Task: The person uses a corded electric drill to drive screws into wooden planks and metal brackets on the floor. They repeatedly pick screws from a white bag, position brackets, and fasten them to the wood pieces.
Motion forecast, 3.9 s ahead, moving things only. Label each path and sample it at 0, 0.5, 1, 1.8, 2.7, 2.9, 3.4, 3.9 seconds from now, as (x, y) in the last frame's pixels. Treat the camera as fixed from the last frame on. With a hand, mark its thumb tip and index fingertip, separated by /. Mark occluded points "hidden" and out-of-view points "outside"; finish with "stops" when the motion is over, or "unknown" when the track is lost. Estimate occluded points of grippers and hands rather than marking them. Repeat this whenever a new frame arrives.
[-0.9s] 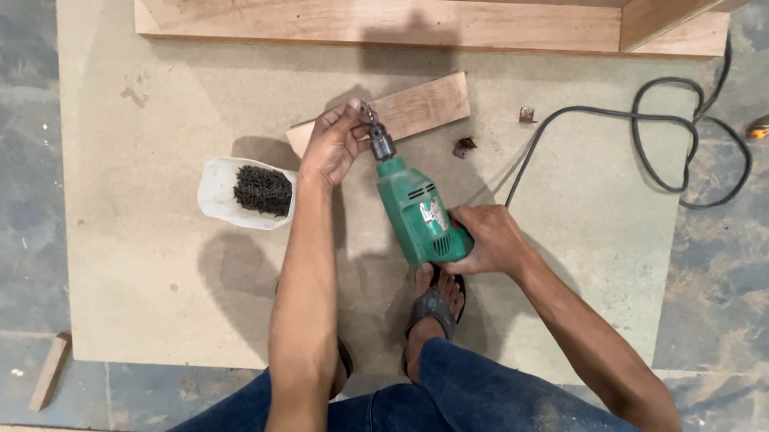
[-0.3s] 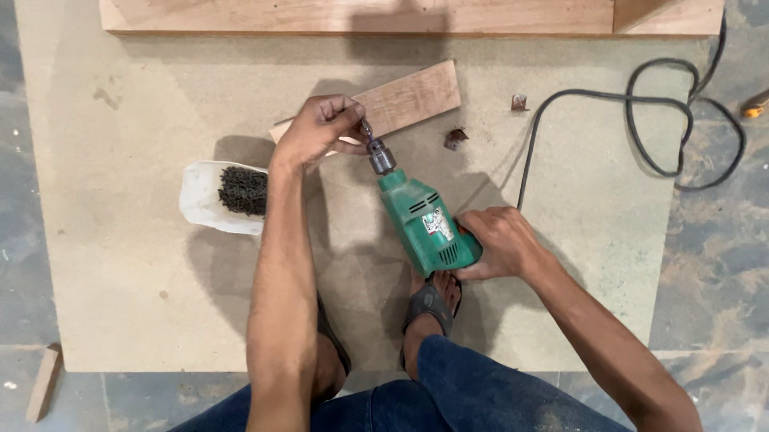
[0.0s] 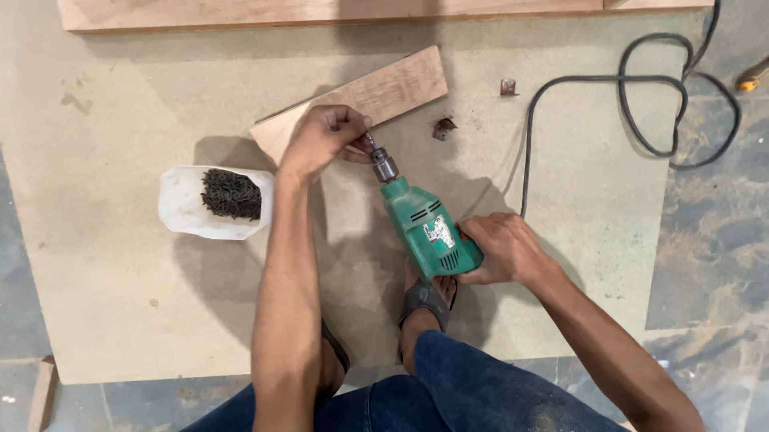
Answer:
green corded electric drill: (424, 228) (476, 227) (481, 205) stops
short wooden plank: (353, 104) (353, 104) (353, 104) (323, 82) (306, 88) (304, 95) (295, 92) (296, 82)
rusty metal angle bracket: (441, 131) (424, 128) (414, 142) (378, 144) (388, 100) (388, 104) (378, 92) (375, 88)
left hand: (366, 119)/(366, 129) (424, 135)/(408, 129) (410, 147)/(404, 133) (374, 154)/(372, 143) (385, 111)/(386, 110) (385, 116)/(381, 109) (381, 108)/(369, 86) (377, 103)/(370, 86)
right hand: (463, 273)/(462, 231) (485, 272)/(505, 244) (449, 232)/(483, 188) (416, 101)/(434, 61) (405, 115)/(400, 92) (401, 103)/(394, 91) (391, 97)/(387, 83) (384, 107)/(388, 93)

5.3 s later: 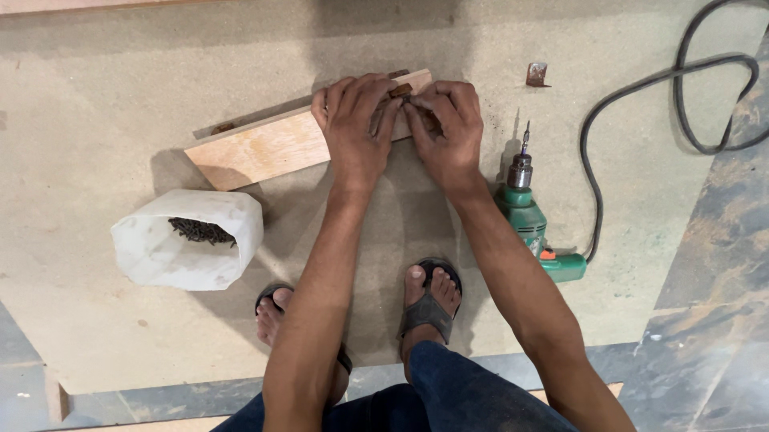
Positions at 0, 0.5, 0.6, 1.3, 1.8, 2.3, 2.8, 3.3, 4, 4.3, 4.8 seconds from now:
left hand: (397, 101)/(390, 83) (397, 101)/(390, 84) (398, 101)/(391, 84) (397, 105)/(389, 83) (396, 104)/(389, 84) (396, 105)/(388, 84) (397, 105)/(391, 88) (396, 103)/(385, 76) (390, 97)/(379, 76) stops
right hand: (409, 108)/(416, 98) (409, 107)/(416, 99) (409, 108)/(415, 99) (407, 110)/(411, 101) (406, 109)/(410, 99) (405, 110)/(409, 100) (407, 110)/(411, 100) (409, 110)/(412, 100) (478, 166)/(481, 130) (536, 278)/(551, 231) (515, 280)/(545, 254)

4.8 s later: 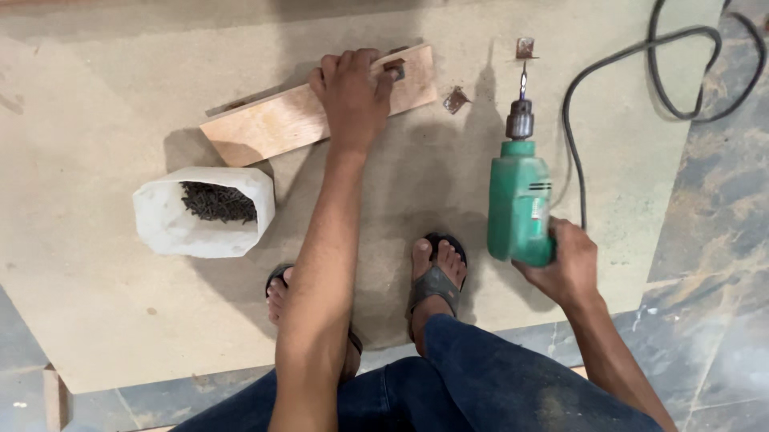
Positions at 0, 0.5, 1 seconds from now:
green corded electric drill: (520, 206) (497, 164) (485, 157)
right hand: (515, 253)/(542, 225) (514, 244)/(503, 235) (499, 231)/(492, 218)

